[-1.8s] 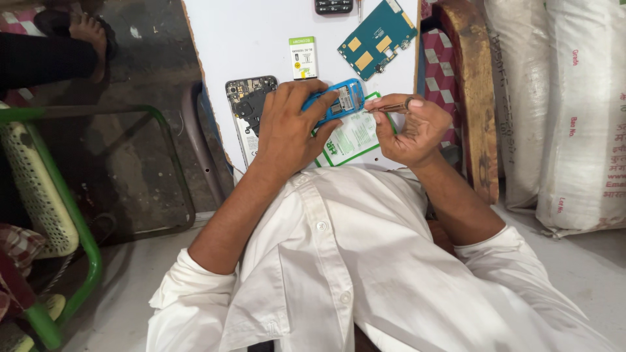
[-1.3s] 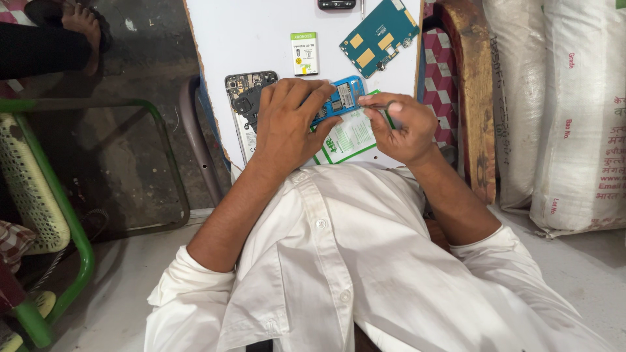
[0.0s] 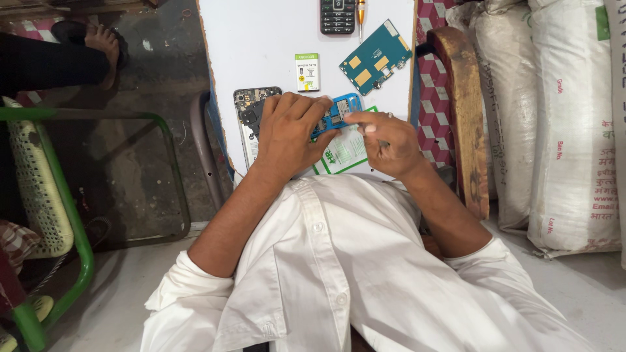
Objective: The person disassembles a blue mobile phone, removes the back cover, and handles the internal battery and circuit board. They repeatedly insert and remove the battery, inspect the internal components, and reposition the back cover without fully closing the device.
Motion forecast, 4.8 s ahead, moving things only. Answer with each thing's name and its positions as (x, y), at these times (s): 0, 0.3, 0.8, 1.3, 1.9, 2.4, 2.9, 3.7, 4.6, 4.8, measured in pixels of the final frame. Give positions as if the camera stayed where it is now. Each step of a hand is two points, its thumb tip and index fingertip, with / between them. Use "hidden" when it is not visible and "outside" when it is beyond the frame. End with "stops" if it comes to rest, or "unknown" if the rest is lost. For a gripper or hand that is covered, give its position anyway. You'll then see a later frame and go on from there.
blue phone body: (331, 114) (330, 116) (330, 116) (330, 116) (332, 115) (330, 120) (330, 120) (300, 109) (309, 100) (311, 101)
copper screwdriver: (366, 126) (368, 123) (376, 120) (375, 118) (390, 107) (397, 102) (374, 84) (318, 50) stops
left hand: (335, 135)/(329, 102) (335, 135)/(328, 103) (334, 136)/(328, 104) (335, 137)/(328, 105) (355, 134)/(349, 115) unknown
right hand: (356, 126)/(367, 122) (362, 123)/(374, 116) (364, 120)/(388, 113) (363, 125)/(386, 114) (378, 115)/(414, 98) (386, 110)/(426, 89) (368, 98)/(398, 76) (317, 136)/(320, 106) (325, 145)/(322, 97) (339, 142)/(320, 97)

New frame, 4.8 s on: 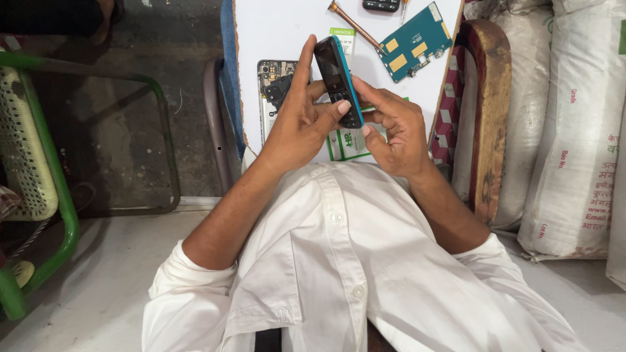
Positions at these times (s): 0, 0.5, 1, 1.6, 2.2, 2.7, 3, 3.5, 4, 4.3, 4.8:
blue phone body: (344, 82) (342, 85) (339, 88) (348, 92) (361, 103) (372, 112) (377, 116) (374, 108) (368, 100) (363, 94) (360, 93)
black front cover with keypad: (335, 83) (332, 87) (331, 89) (338, 94) (349, 104) (358, 115) (348, 118) (334, 118) (330, 117) (320, 114) (318, 113)
left hand: (342, 104)/(304, 40) (343, 106)/(305, 43) (344, 113)/(307, 45) (357, 124)/(322, 54) (363, 142)/(332, 56) (364, 157)/(355, 63) (352, 142)/(362, 74) (365, 137)/(357, 93) (359, 129)/(346, 87) (352, 127)/(338, 87) (352, 127)/(337, 84)
right hand: (366, 129)/(356, 78) (361, 127)/(354, 84) (358, 131)/(356, 102) (361, 132)/(358, 104) (368, 124)/(369, 92) (376, 113)/(375, 80) (398, 101)/(394, 74) (396, 90)/(400, 68) (380, 115)/(398, 94) (374, 134)/(383, 140) (370, 138)/(378, 145)

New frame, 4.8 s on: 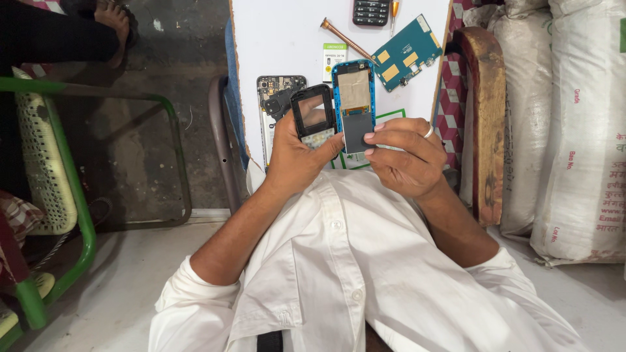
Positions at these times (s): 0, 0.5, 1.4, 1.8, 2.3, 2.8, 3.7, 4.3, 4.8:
blue phone body: (354, 104) (354, 104) (369, 131) (372, 132) (370, 132) (369, 134) (356, 112) (356, 112) (399, 89)
black front cover with keypad: (316, 124) (316, 124) (327, 137) (329, 139) (328, 140) (326, 139) (313, 129) (315, 127) (307, 99)
left hand: (349, 136)/(333, 96) (348, 137)/(333, 97) (359, 153)/(356, 114) (358, 155)/(358, 115) (356, 157)/(355, 118) (354, 154)/(357, 120) (339, 133)/(341, 109) (340, 132)/(340, 108) (310, 9)/(296, 9)
right hand: (365, 146)/(373, 153) (364, 146)/(373, 154) (398, 101)/(398, 91) (400, 103)/(404, 94) (402, 106)/(402, 97) (405, 103)/(401, 96) (365, 130)/(376, 85) (366, 129)/(374, 87) (411, 102)/(421, 71)

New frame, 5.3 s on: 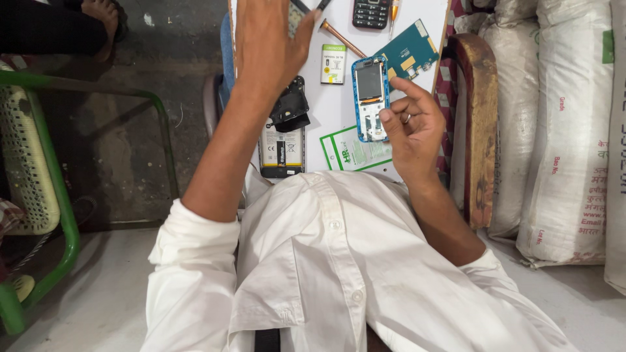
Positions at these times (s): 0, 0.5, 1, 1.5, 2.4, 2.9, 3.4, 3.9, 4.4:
blue phone body: (371, 99) (299, 115) (287, 123) (297, 125) (300, 129) (300, 129) (303, 129) stops
black front cover with keypad: (297, 63) (288, 25) stops
white and green phone battery: (333, 65) (333, 65) (330, 68) (303, 128) (304, 133) (307, 137) stops
right hand: (380, 111)/(395, 81) (322, 140)/(329, 104) (334, 96)/(331, 73) (317, 154)/(311, 138) (319, 155)/(310, 135) (320, 153)/(312, 133) (322, 150)/(314, 132) (325, 150)/(317, 129) (327, 149)/(320, 131)

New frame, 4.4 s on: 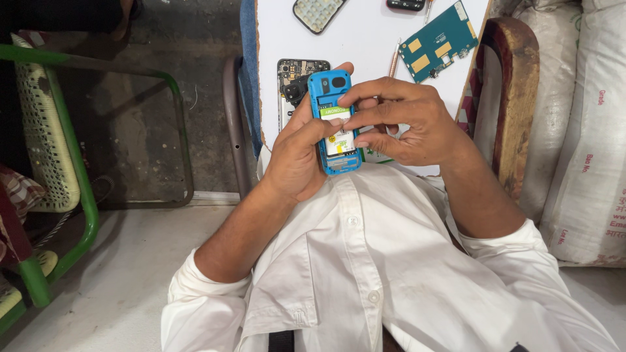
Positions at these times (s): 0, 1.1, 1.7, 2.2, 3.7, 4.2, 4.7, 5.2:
blue phone body: (335, 122) (336, 121) (337, 122) (338, 123) (357, 143) (361, 143) (359, 105) (342, 122)
white and green phone battery: (337, 131) (339, 129) (339, 130) (340, 131) (350, 157) (357, 151) (359, 106) (343, 127)
left hand: (335, 126)/(348, 69) (335, 123)/(347, 71) (334, 128)/(348, 72) (337, 130)/(350, 72) (351, 152)/(346, 80) (353, 161)/(354, 72) (349, 136)/(318, 79) (329, 137)/(317, 91)
right hand: (355, 142)/(349, 122) (356, 138)/(349, 120) (356, 139)/(346, 120) (356, 141)/(347, 121) (363, 146)/(356, 100) (368, 147)/(367, 129) (386, 109)/(383, 96) (363, 137)/(373, 108)

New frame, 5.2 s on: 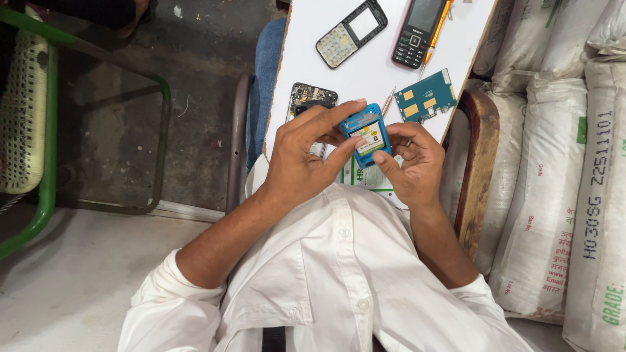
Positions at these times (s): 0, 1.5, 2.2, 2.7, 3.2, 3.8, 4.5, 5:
left hand: (359, 144)/(361, 102) (361, 150)/(365, 111) (360, 149)/(364, 112) stops
right hand: (377, 154)/(388, 131) (368, 161)/(380, 141) (367, 160)/(378, 140) (366, 159)/(377, 140) (364, 161)/(376, 140) stops

